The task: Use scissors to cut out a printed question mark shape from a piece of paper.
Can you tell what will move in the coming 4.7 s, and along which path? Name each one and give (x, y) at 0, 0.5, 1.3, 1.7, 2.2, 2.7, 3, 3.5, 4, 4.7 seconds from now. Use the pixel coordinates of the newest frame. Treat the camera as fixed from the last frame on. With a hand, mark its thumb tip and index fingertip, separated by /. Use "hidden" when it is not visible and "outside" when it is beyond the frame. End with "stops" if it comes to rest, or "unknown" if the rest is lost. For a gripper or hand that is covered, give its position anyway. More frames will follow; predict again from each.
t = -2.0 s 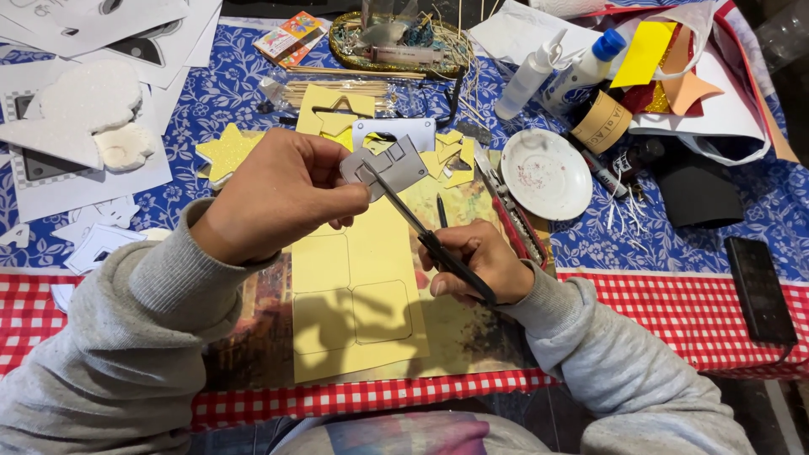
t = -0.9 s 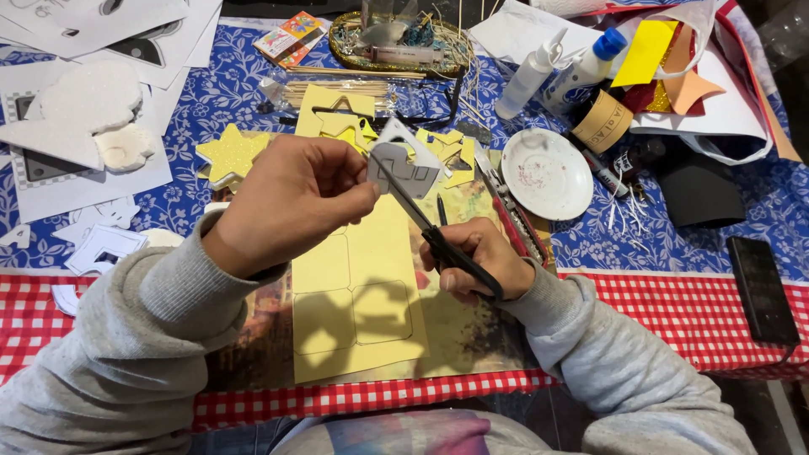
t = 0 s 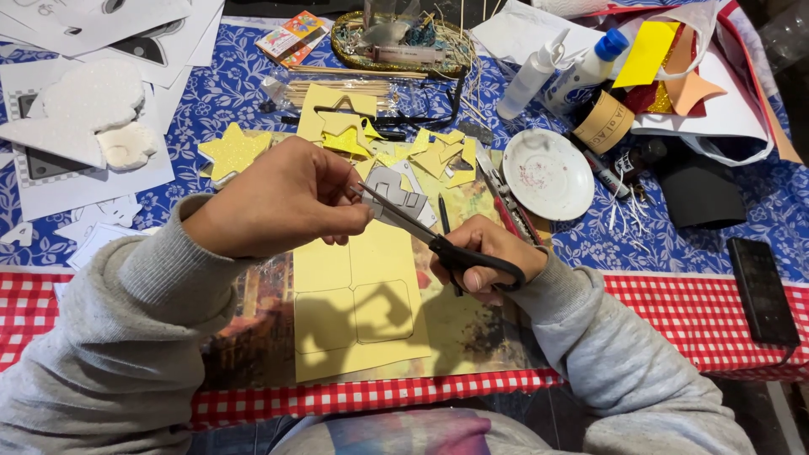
black-handled scissors: (437, 243) (431, 230) (429, 228) (431, 227) (436, 226) (448, 226) (484, 223) (494, 190) (462, 228) (433, 224)
white paper with printed question mark: (397, 195) (401, 161) (409, 168) (410, 168) (395, 138) (376, 129) (387, 155) (420, 219) (400, 152) (412, 150)
left hand: (369, 219)/(357, 227) (389, 199)/(399, 193) (396, 206)/(398, 203) (398, 205)/(403, 199) (379, 170)/(383, 164) (363, 169)/(367, 151) (367, 188)/(369, 181) (402, 243)/(396, 241) (376, 163)/(376, 155) (380, 161)/(371, 157)
right hand: (478, 285)/(446, 284) (448, 281)/(427, 263) (442, 281)/(419, 257) (440, 277)/(419, 256) (457, 273)/(433, 256) (472, 273)/(445, 257) (483, 287)/(450, 260) (442, 233)/(460, 203) (463, 273)/(452, 239) (449, 275)/(422, 257)

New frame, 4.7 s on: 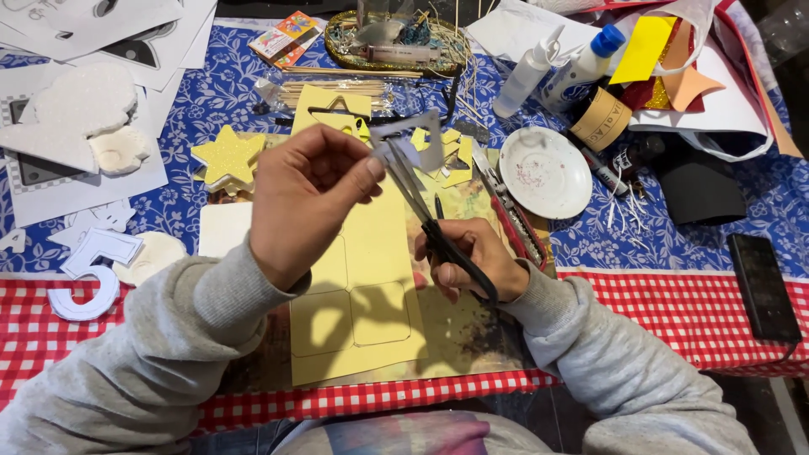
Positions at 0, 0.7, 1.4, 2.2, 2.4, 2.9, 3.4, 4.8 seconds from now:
white paper with printed question mark: (407, 150) (429, 192) stops
left hand: (374, 162)/(365, 158) (399, 203)/(395, 193) stops
right hand: (446, 277)/(418, 258) (435, 274)/(415, 252) (438, 273)/(412, 248) (436, 274)/(412, 248) (436, 274)/(412, 248) (437, 274)/(411, 247) (436, 273)/(411, 249) (426, 269)/(413, 249)

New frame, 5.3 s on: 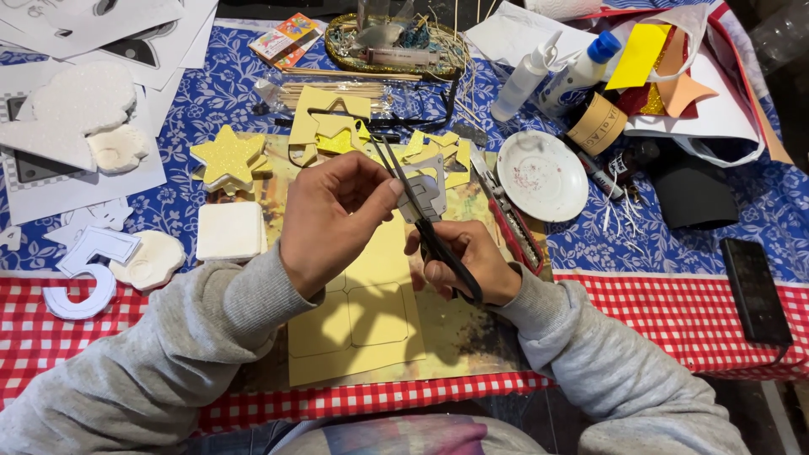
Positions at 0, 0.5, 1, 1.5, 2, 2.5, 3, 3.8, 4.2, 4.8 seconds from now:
white paper with printed question mark: (422, 190) (432, 192) (438, 192) (437, 189) (437, 187) (438, 184) (436, 182) (427, 191) stops
left hand: (395, 188)/(392, 190) (400, 200)/(398, 204) (405, 210)/(406, 217) (407, 210)/(407, 217) (407, 210)/(409, 211) (408, 209)/(410, 210) (407, 208)/(409, 209) (396, 199)/(395, 202) (397, 198)/(394, 203) (393, 192)/(389, 199)

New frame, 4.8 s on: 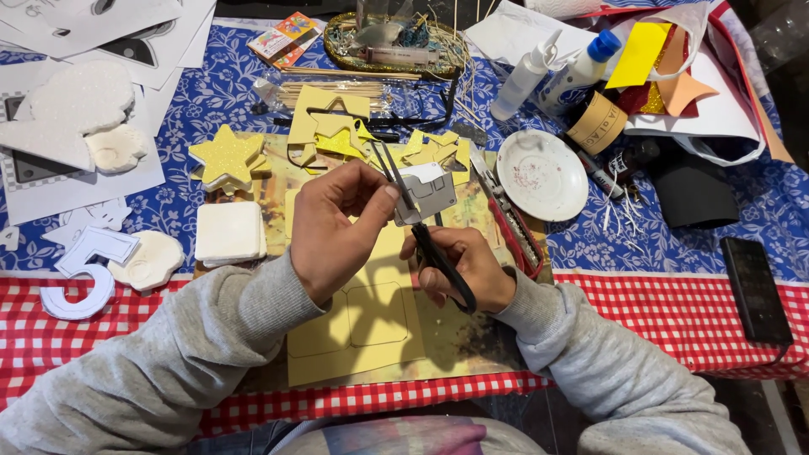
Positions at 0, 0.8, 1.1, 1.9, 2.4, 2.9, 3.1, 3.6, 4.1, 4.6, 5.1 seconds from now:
white paper with printed question mark: (425, 193) (417, 167) (420, 171) (429, 180) (421, 185) (424, 181) (428, 176) (416, 171) (414, 165) stops
left hand: (392, 193)/(388, 200) (408, 209)/(405, 221) (402, 208)/(404, 214) (395, 200)/(390, 209) (393, 197)/(393, 203) (395, 194)/(396, 198) (397, 196)/(397, 196) (401, 203)/(396, 212) (403, 206)/(398, 220) stops
right hand: (428, 279)/(407, 257) (444, 273)/(409, 259) (451, 275)/(414, 256) (447, 275)/(418, 256) (447, 275)/(420, 258) (445, 273)/(419, 254) (444, 273)/(419, 253) (438, 276)/(408, 257) (435, 280)/(406, 265) (429, 277)/(407, 260) (429, 278)/(407, 260)

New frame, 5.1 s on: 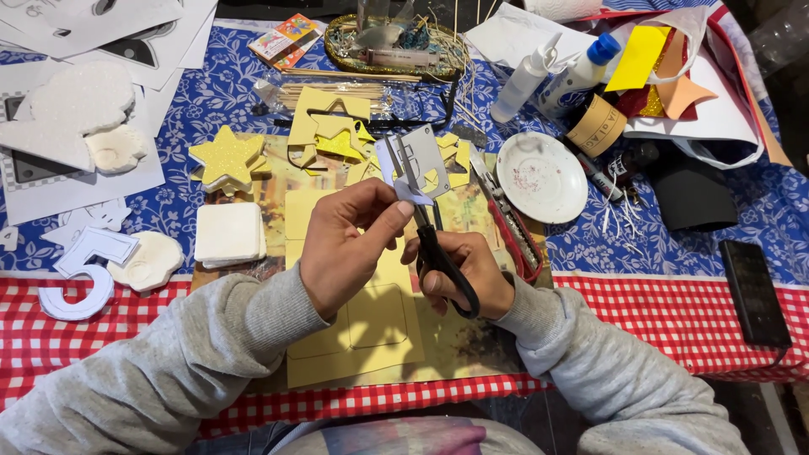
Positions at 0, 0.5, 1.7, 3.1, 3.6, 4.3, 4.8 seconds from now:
white paper with printed question mark: (413, 164) (410, 165) (403, 171) (392, 180) stops
left hand: (406, 208)/(403, 220) (407, 212)/(398, 223) (393, 199)/(386, 207) (399, 196)/(403, 192) (395, 199)/(408, 186) (405, 204)/(409, 199) (406, 205)/(409, 201)

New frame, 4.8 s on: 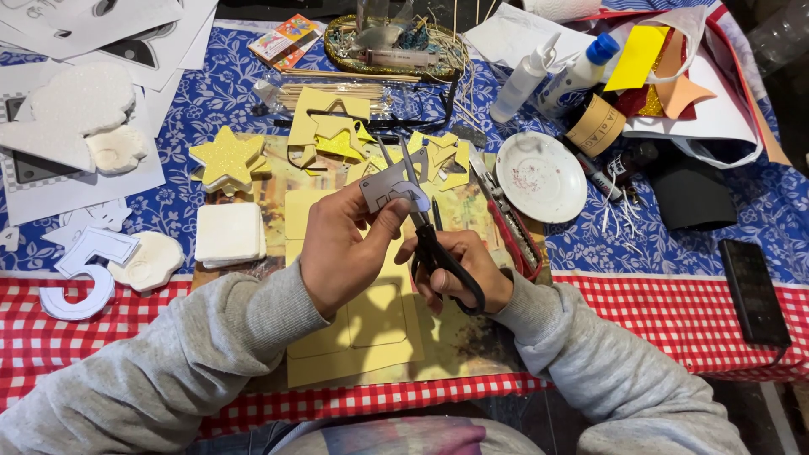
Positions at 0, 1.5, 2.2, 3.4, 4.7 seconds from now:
left hand: (404, 205)/(408, 201) (404, 204)/(409, 201) (405, 206)/(410, 207) (395, 201)/(407, 191) (382, 197)/(372, 204)

